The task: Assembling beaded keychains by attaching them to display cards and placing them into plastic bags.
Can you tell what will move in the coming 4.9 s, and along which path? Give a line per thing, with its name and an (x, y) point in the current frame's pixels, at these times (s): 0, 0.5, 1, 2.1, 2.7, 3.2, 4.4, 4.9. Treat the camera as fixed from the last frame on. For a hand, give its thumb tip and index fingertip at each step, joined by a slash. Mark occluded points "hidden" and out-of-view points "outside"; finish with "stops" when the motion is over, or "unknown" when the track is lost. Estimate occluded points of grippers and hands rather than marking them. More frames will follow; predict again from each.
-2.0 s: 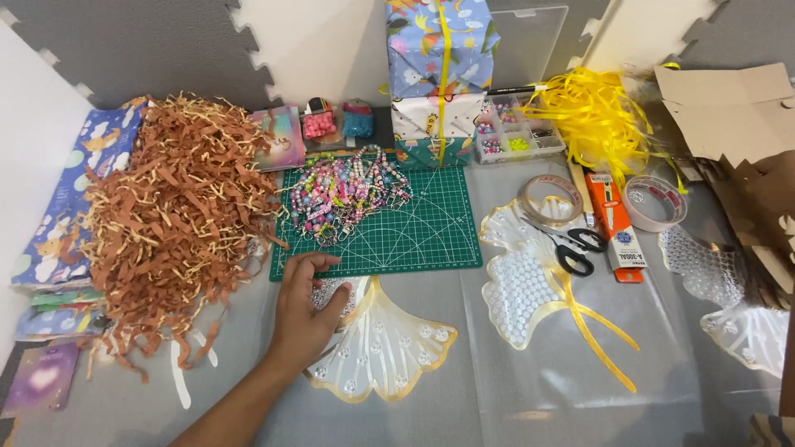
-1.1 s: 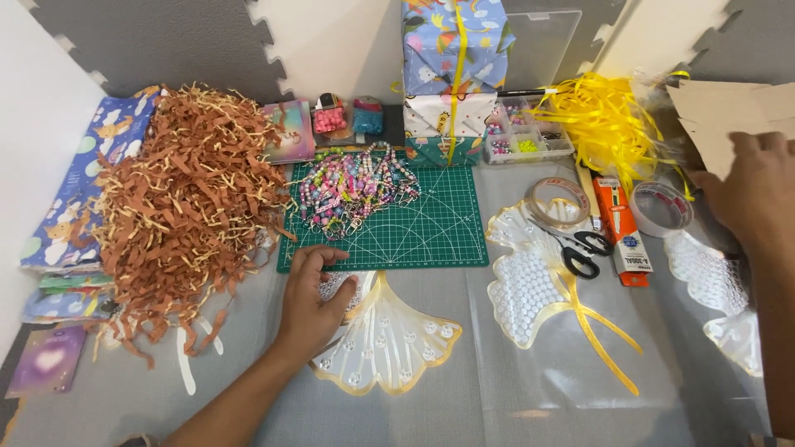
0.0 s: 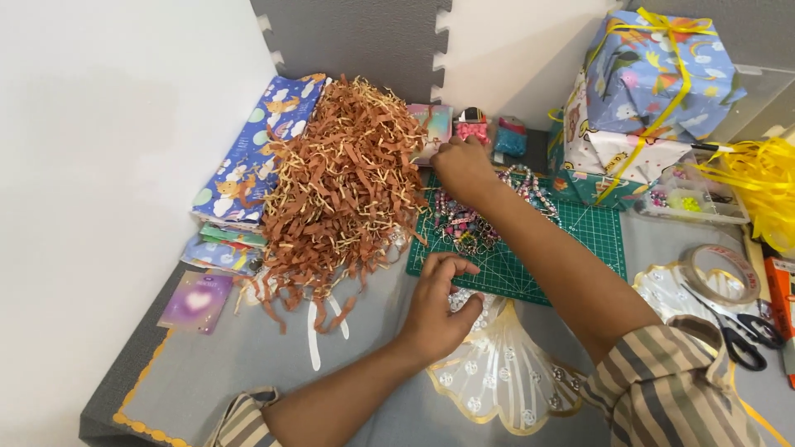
pastel keychain display card: (431, 129) (432, 132) (459, 108) (524, 316) (523, 324) (530, 334) (614, 261) (620, 263)
left hand: (478, 298)/(477, 275) (480, 301)/(477, 279) (474, 287)/(477, 277) (531, 278)/(525, 274) (520, 291)/(517, 269) (515, 293)/(521, 275) (484, 259)/(480, 237) (477, 254)/(474, 240)
right hand: (439, 169)/(439, 168) (453, 118)/(441, 112) (462, 135)/(461, 141) (548, 324)/(539, 308) (551, 325)/(540, 310) (553, 326)/(542, 326) (615, 262)/(623, 239) (490, 228)/(483, 225)

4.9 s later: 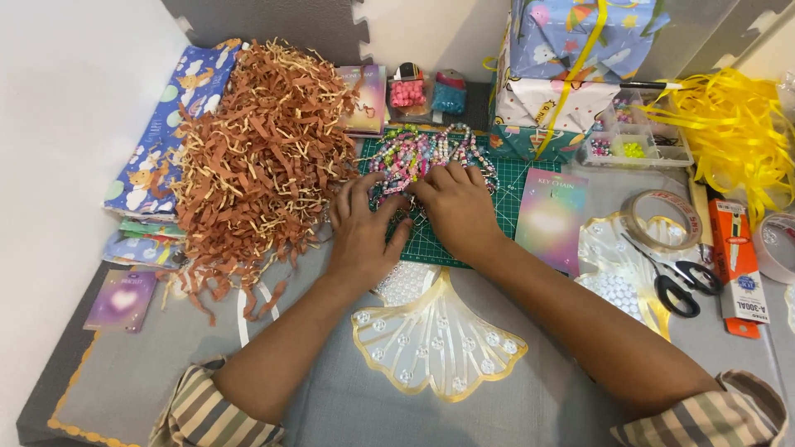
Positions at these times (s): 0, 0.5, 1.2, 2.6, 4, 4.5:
neon green beaded keychain: hidden hidden (408, 213) (420, 163) stops
left hand: (407, 222)/(405, 207) (406, 223)/(395, 187) (423, 231)/(423, 220) (381, 208)/(376, 170) (371, 219)/(372, 211) (381, 213)/(372, 209)
right hand: (421, 193)/(414, 190) (431, 174)/(433, 173) (427, 183)/(426, 176) (432, 183)/(429, 183) (426, 188)/(411, 195) (412, 201)/(408, 186)

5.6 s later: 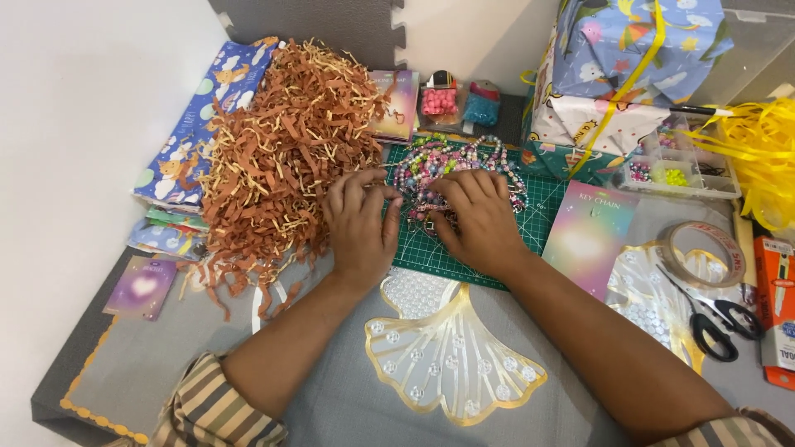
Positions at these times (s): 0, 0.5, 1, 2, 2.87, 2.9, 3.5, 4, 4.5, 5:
left hand: (396, 197)/(394, 201) (423, 225)/(420, 198) (421, 234)/(420, 209) (425, 190)/(423, 184) (432, 214)/(442, 200) (432, 214)/(443, 201) (436, 205)/(443, 191) (385, 202)/(397, 193) (375, 181)/(383, 187) (417, 215)/(439, 204)
right hand: (430, 210)/(431, 191) (430, 206)/(427, 200) (433, 208)/(431, 201) (462, 192)/(449, 187) (440, 211)/(442, 209) (441, 210)/(444, 208) (446, 210)/(440, 193) (476, 184)/(461, 213) (491, 182)/(468, 201) (507, 182)/(480, 192)

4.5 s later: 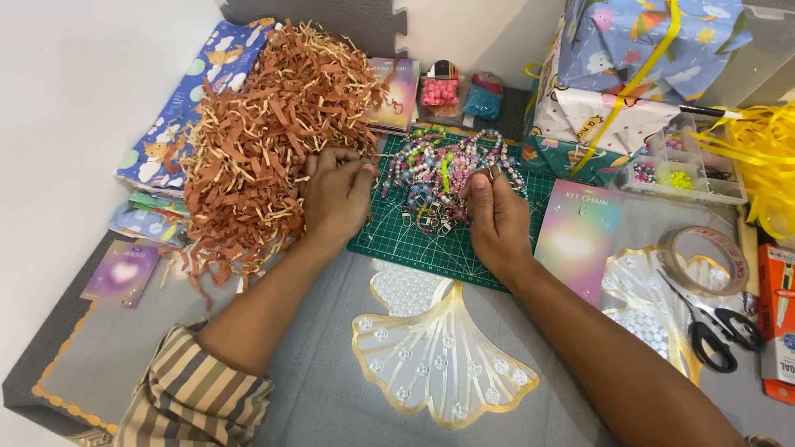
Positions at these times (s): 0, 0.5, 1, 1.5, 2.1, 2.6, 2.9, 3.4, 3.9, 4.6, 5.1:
pink beaded keychain: hidden hidden hidden hidden hidden hidden hidden hidden hidden (504, 175) (518, 165)
left hand: (367, 172)/(375, 179) (408, 210)/(431, 199) (428, 205)/(440, 191) (420, 197)/(421, 197) (433, 209)/(441, 179) (459, 243)/(448, 184) (459, 240)/(435, 190) (420, 195)/(429, 180) (415, 190)/(423, 190) (449, 230)/(464, 208) (456, 250)/(457, 213)
right hand: (486, 178)/(462, 196) (503, 178)/(475, 188) (434, 205)/(442, 209) (424, 212)/(431, 198) (504, 163)/(496, 169) (496, 167)/(488, 174) (501, 166)/(488, 176) (439, 194)/(434, 206) (432, 207)/(428, 217) (525, 117)/(511, 121) (531, 114)/(532, 121)

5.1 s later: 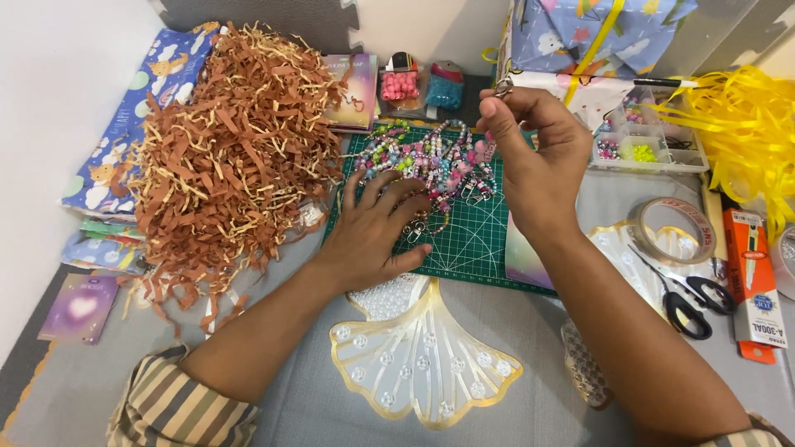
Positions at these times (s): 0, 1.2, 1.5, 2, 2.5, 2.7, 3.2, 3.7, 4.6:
pastel keychain display card: (527, 255) (548, 237) (496, 273) (440, 336) (454, 394) (445, 395) (429, 350) (436, 359) (442, 375)
pink beaded keychain: (479, 155) (555, 337) (539, 359) (512, 395) (511, 405) (501, 411) (484, 398) (482, 396) (478, 377)
left hand: (429, 246)/(428, 208) (501, 378)/(513, 311) (458, 334)/(444, 275) (432, 332)/(408, 273) (439, 333)/(425, 291) (447, 350)/(436, 302) (426, 314)/(405, 270) (427, 330)/(404, 272) (437, 343)/(436, 351)
right hand: (486, 101)/(489, 109) (569, 310)/(552, 292) (517, 360)/(502, 308) (523, 346)/(501, 365) (501, 358)/(486, 377) (491, 373)/(475, 385) (470, 350)/(460, 367) (475, 355)/(458, 332) (456, 383)/(451, 343)

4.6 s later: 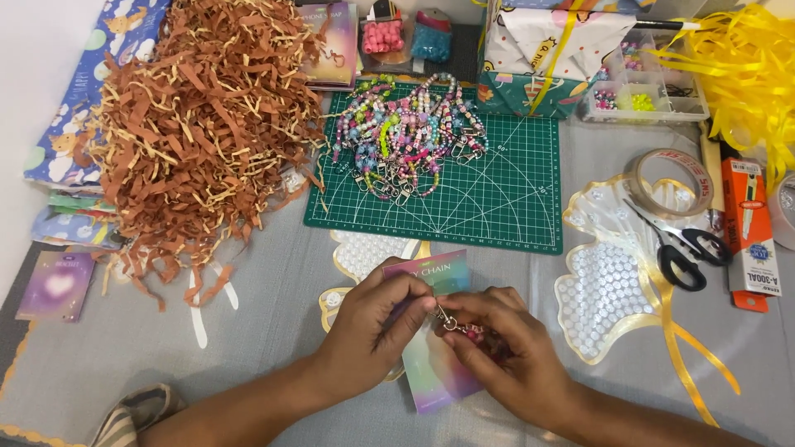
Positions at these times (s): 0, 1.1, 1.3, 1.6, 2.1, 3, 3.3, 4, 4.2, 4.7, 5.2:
pastel keychain display card: (435, 333) (440, 328) (440, 327) (445, 329) (446, 330) (446, 332) (447, 334) (445, 335) (428, 315) (418, 291) (421, 264)
pink beaded keychain: (472, 333) (476, 352) (478, 351) (484, 351) (484, 330) (481, 335) (467, 333) (469, 349) (457, 331) (436, 320) (427, 301)
left hand: (429, 301)/(429, 309) (421, 308)/(417, 276) (422, 312)/(408, 253) (428, 312)/(431, 300) (433, 318)/(431, 310) (434, 316)/(432, 313) (432, 315)/(432, 312) (429, 304)/(429, 298) (413, 284)/(411, 280) (385, 256)/(392, 231) (411, 272)/(419, 256)
right hand: (450, 340)/(444, 301) (457, 339)/(473, 306) (460, 330)/(481, 300) (459, 333)/(478, 306) (455, 331)/(470, 308) (451, 329)/(465, 318) (448, 332)/(461, 320) (445, 339)/(453, 307) (453, 329)/(469, 288) (463, 312)/(455, 305) (460, 311)/(446, 317)

